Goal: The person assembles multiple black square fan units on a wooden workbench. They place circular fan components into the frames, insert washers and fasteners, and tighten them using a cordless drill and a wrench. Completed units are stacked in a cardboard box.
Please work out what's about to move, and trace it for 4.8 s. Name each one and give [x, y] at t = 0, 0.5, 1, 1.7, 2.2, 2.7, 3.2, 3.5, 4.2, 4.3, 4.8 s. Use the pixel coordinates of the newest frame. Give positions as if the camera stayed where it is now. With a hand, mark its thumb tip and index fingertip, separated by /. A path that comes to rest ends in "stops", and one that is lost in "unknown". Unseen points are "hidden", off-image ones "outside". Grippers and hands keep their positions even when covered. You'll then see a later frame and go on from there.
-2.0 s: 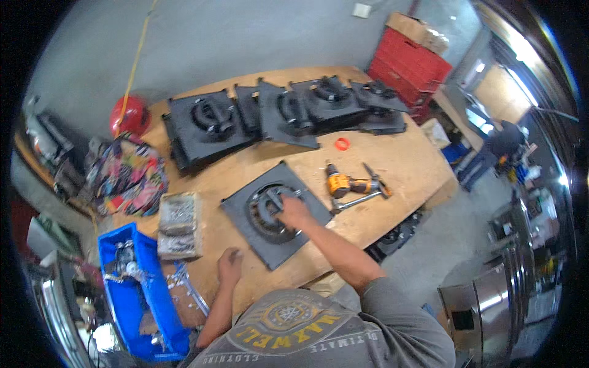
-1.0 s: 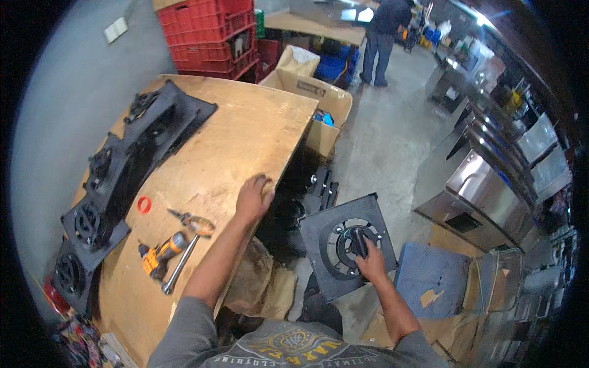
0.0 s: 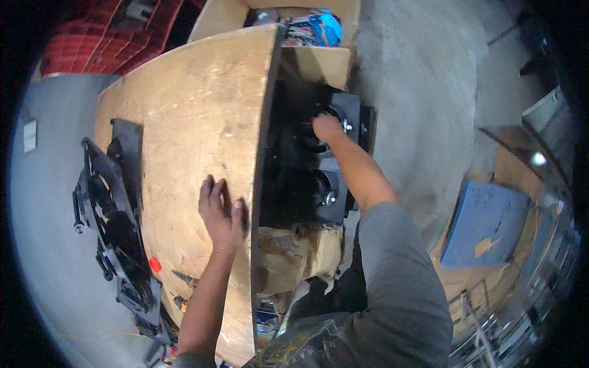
black square fan unit: [89, 193] [89, 193] [89, 193] [89, 193] [99, 172] [88, 210] [179, 350] [225, 349] [211, 341] stops
left hand: [238, 200]/[221, 181] [241, 188]/[225, 173] [183, 309]/[174, 301] [99, 249]/[94, 247] [80, 174]/[82, 169] [75, 216]/[66, 203] [175, 359]/[156, 349] [218, 355]/[205, 352] outside outside outside/[240, 367]
right hand: [318, 124]/[317, 124] [315, 247]/[313, 239] [321, 246]/[322, 233] [232, 267]/[229, 255] [233, 273]/[229, 261] [229, 272]/[227, 256] [215, 257]/[219, 240] [212, 247]/[212, 230] [205, 291]/[199, 283] [212, 313]/[202, 307] [205, 334]/[192, 329]

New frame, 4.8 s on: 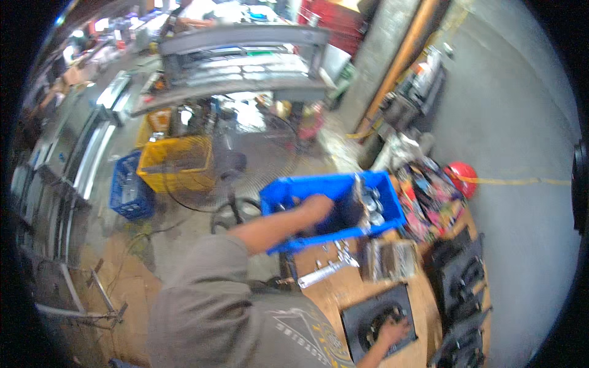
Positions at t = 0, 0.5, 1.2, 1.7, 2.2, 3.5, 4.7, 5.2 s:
small metal bolt fitting: hidden hidden hidden hidden hidden [329, 272] [373, 349] [380, 332]
small dark spring: hidden hidden hidden [351, 263] [387, 309] [336, 276] hidden hidden
left hand: [324, 210]/[324, 211] [322, 213]/[322, 213] [327, 215]/[329, 206] [347, 273]/[355, 258] [311, 220]/[314, 212] [326, 276]/[332, 265] [385, 201]/[384, 195] [356, 185]/[354, 180]
right hand: [391, 320]/[408, 318] [394, 322]/[407, 321] [395, 315]/[410, 313] [343, 271]/[350, 258] [379, 303]/[386, 301] [333, 281]/[335, 275] [367, 350]/[373, 348] [373, 331]/[378, 326]

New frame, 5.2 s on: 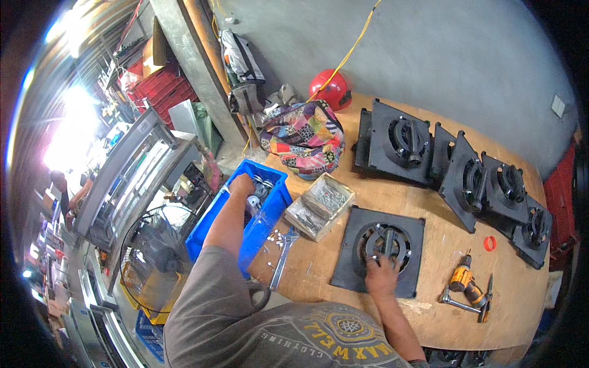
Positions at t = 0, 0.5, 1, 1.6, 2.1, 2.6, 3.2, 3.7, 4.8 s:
black square fan unit: [381, 250] [393, 247] stops
round metal washer disc: hidden [297, 204] [349, 238] [401, 270] stops
small metal bolt fitting: [377, 261] [422, 276] [395, 286] [396, 275] stops
left hand: [250, 186]/[247, 184] [294, 212]/[293, 201] [400, 272]/[406, 266] [400, 272]/[408, 265] [391, 270]/[406, 266] [399, 265]/[403, 262] stops
right hand: [371, 267]/[370, 259] [417, 276]/[422, 271] [391, 284]/[395, 280] [392, 272]/[396, 271] [393, 272]/[397, 271] [394, 274]/[398, 270] [397, 269]/[394, 274] stops

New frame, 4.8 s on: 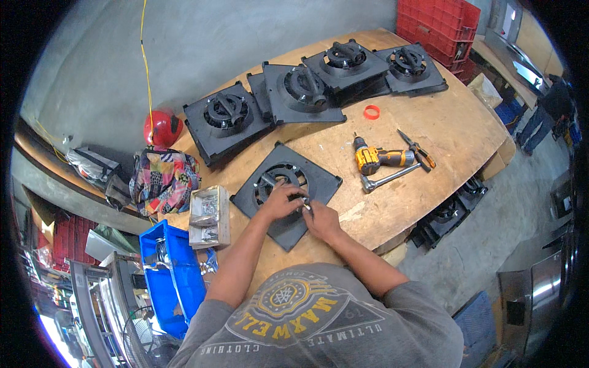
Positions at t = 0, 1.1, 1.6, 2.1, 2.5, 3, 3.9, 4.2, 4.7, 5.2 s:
left hand: [302, 203]/[305, 196] [302, 203]/[305, 197] [303, 203]/[305, 197] [304, 204]/[306, 197] [303, 204]/[306, 197] [303, 204]/[306, 197] [301, 218]/[308, 199] stops

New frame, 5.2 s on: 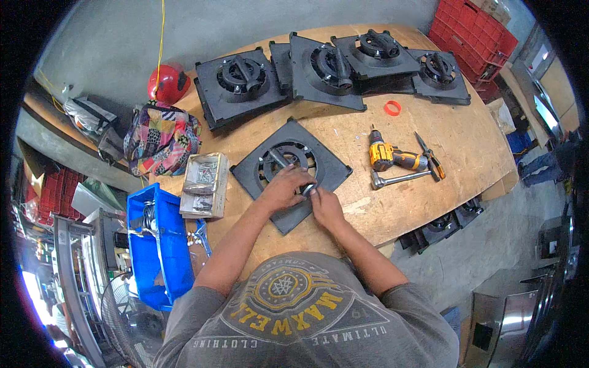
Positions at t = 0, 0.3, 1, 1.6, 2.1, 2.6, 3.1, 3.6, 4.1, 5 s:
black square fan unit: [291, 172] [282, 174] [338, 235] [390, 291] [453, 300] [450, 224] stops
round metal washer disc: [307, 190] [321, 183] hidden hidden hidden hidden hidden hidden hidden hidden
left hand: [304, 200]/[313, 182] [305, 204]/[308, 174] [264, 300]/[253, 297] [301, 325]/[292, 315] [363, 244]/[357, 233] [361, 217]/[350, 211] [352, 222]/[339, 217] [377, 216]/[369, 207] [380, 52]/[367, 42] [382, 35]/[369, 10]
right hand: [313, 191]/[314, 196] [332, 175]/[334, 170] [221, 208]/[211, 187] [412, 284]/[417, 260] [458, 299]/[466, 283] [444, 223]/[446, 214] [435, 215]/[434, 208] [425, 256]/[423, 252] [416, 201]/[422, 191] [407, 201]/[416, 192]

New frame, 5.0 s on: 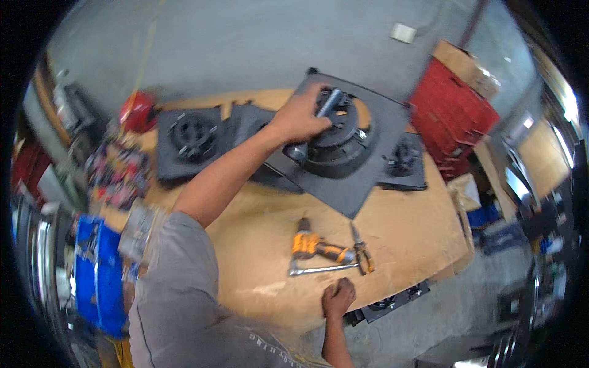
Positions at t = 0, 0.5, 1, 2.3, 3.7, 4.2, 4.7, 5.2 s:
black square fan unit: [333, 138] [220, 272] [204, 255] [199, 252] stops
small dark spring: hidden hidden hidden [106, 273] [166, 248] hidden hidden hidden
left hand: [323, 125]/[320, 92] [215, 271]/[203, 249] [171, 248]/[162, 231] [102, 284]/[99, 272] [103, 232]/[104, 229] [108, 232]/[109, 229] [103, 230]/[105, 226] [92, 255]/[90, 242]
right hand: [330, 287]/[342, 279] [340, 286]/[351, 278] [298, 336]/[305, 328] [115, 282]/[110, 272] [160, 250]/[164, 247] [156, 217]/[162, 212] [148, 276]/[151, 272] [154, 284]/[157, 279]

